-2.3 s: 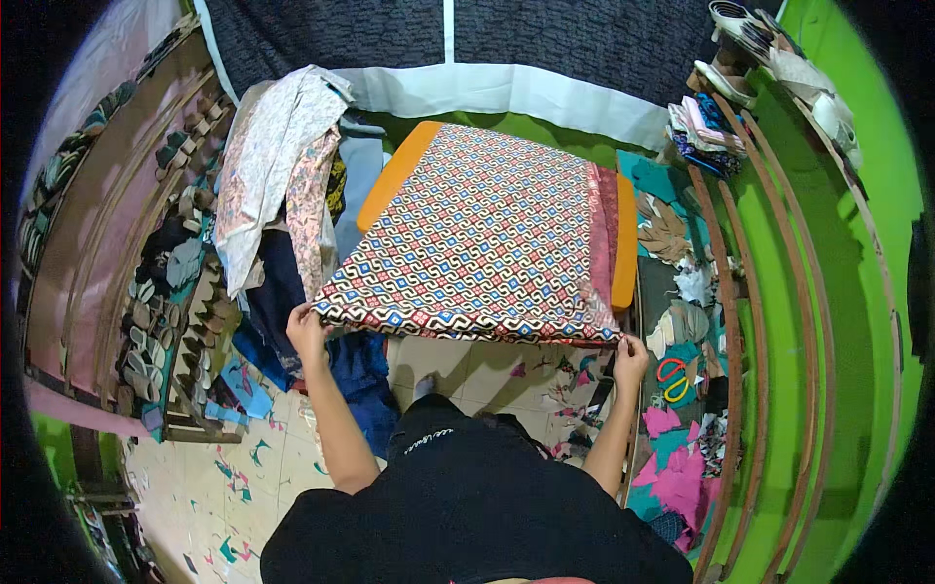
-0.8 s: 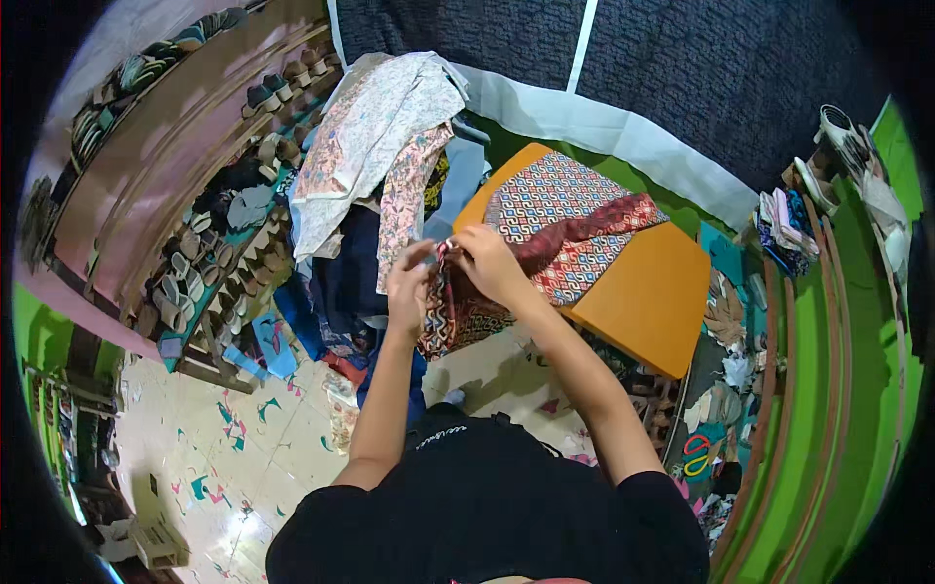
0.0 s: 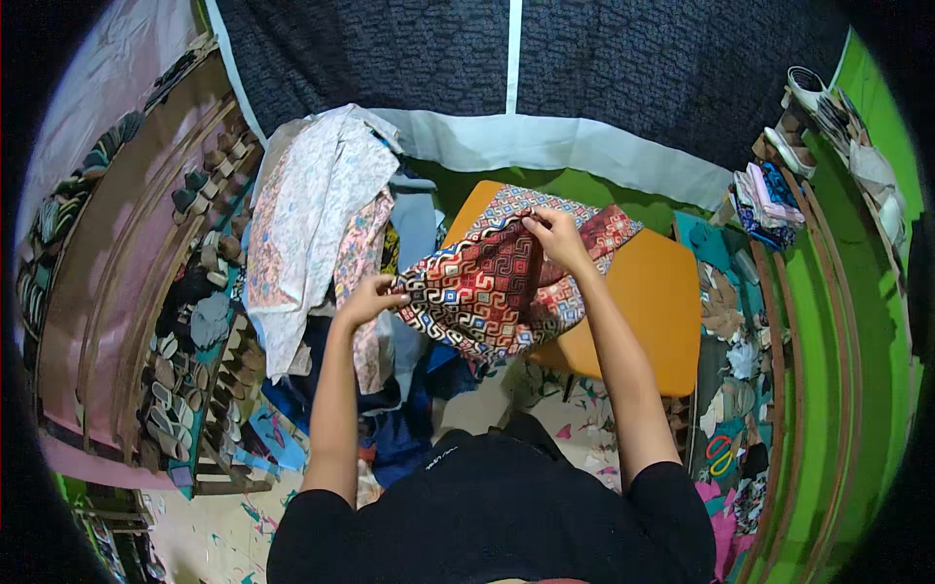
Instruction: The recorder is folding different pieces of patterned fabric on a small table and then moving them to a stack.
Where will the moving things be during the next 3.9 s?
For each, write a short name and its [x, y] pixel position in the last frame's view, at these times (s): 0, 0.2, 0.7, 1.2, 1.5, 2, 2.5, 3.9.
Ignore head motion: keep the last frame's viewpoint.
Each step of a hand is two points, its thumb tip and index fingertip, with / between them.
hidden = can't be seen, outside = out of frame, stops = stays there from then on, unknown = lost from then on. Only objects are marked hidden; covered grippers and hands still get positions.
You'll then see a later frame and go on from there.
maroon and geometric patterned batik cloth: [489, 285] [511, 255] [623, 93] [631, 117] [609, 174] [572, 269] [568, 322] [605, 316]
left hand: [403, 298]/[403, 292] [432, 211]/[429, 205] [577, 16]/[578, 11] [585, 55]/[588, 51] [535, 159]/[546, 152] [474, 321]/[482, 310] [456, 396]/[463, 384] [533, 285]/[534, 277]
right hand: [524, 220]/[528, 218] [552, 186]/[551, 191] [693, 71]/[694, 69] [696, 114]/[694, 116] [676, 200]/[674, 195] [608, 361]/[612, 354] [586, 436]/[588, 431] [683, 331]/[676, 329]

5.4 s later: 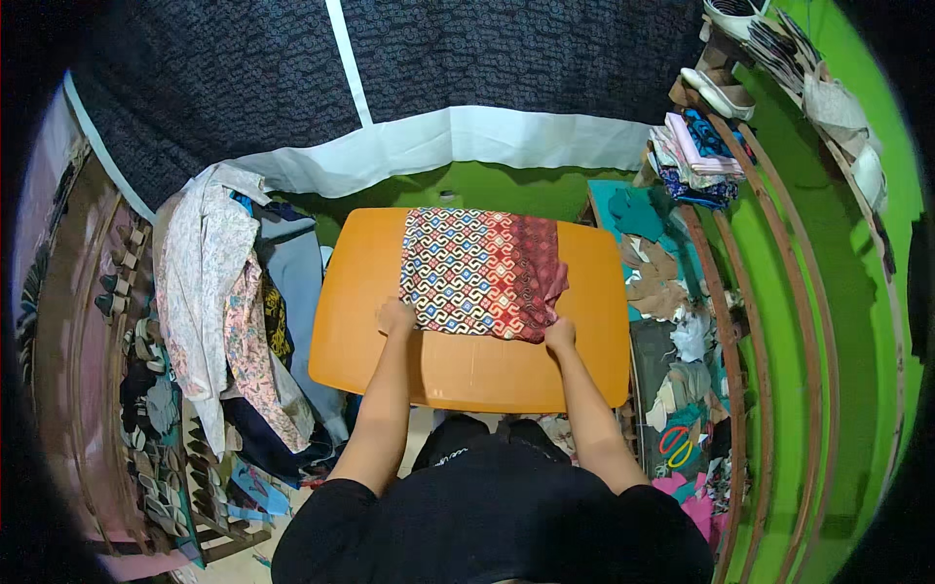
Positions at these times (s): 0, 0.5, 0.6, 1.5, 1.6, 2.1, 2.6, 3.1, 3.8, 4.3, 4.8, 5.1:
maroon and geometric patterned batik cloth: [479, 274] [467, 310] [467, 311] [444, 311] [443, 312] [432, 309] [446, 307] [455, 295] [449, 323] [442, 316] [443, 291] [449, 306]
left hand: [406, 308]/[387, 304] [400, 383]/[393, 369] [400, 389]/[391, 375] [394, 383]/[395, 375] [393, 378]/[396, 369] [346, 375]/[362, 368] [382, 255]/[399, 260] [389, 341]/[376, 336] [379, 372]/[386, 362] [361, 330]/[375, 329] [390, 305]/[381, 303] [393, 320]/[387, 316]
right hand: [547, 325]/[551, 320] [548, 363]/[544, 355] [546, 351]/[546, 344] [503, 380]/[482, 363] [495, 380]/[480, 364] [487, 388]/[483, 388] [513, 281]/[512, 278] [511, 340]/[539, 335] [504, 378]/[516, 365] [508, 345]/[525, 326] [501, 306]/[534, 299] [500, 329]/[516, 317]

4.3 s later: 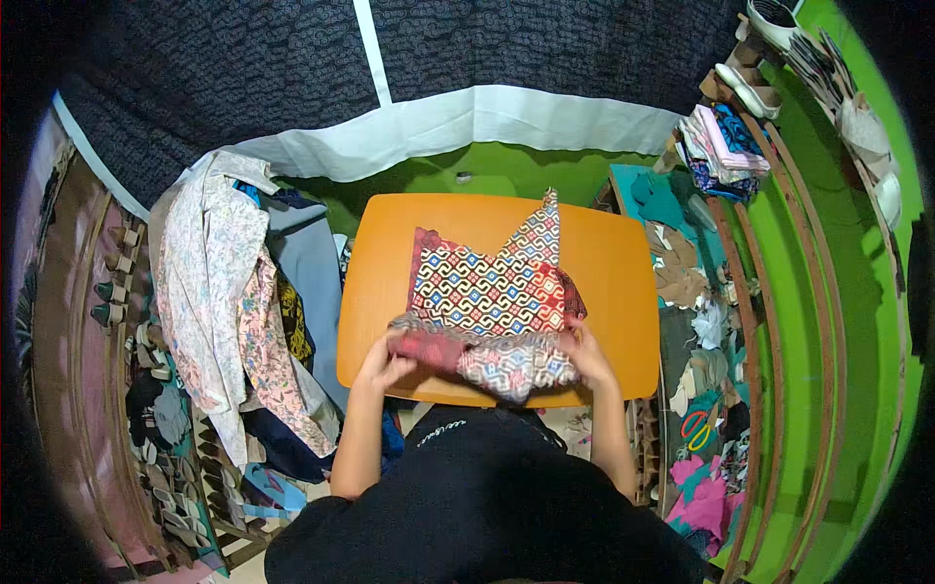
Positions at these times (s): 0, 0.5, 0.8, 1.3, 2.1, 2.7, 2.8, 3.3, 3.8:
maroon and geometric patterned batik cloth: [488, 310] [480, 279] [486, 295] [493, 305] [489, 307] [537, 312] [538, 306] [530, 319] [611, 323]
left hand: [402, 326]/[415, 324] [422, 293]/[411, 290] [428, 311]/[420, 306] [505, 312]/[491, 278] [421, 293]/[386, 293] [516, 319]/[514, 297] [550, 351]/[552, 329] [508, 333]/[489, 315] [593, 332]/[600, 322]
right hand: [555, 339]/[568, 319] [542, 296]/[573, 290] [537, 319]/[552, 306] [548, 257]/[568, 251] [510, 316]/[514, 288] [517, 346]/[525, 328] [534, 344]/[537, 332] [561, 327]/[571, 338] [626, 345]/[621, 335]

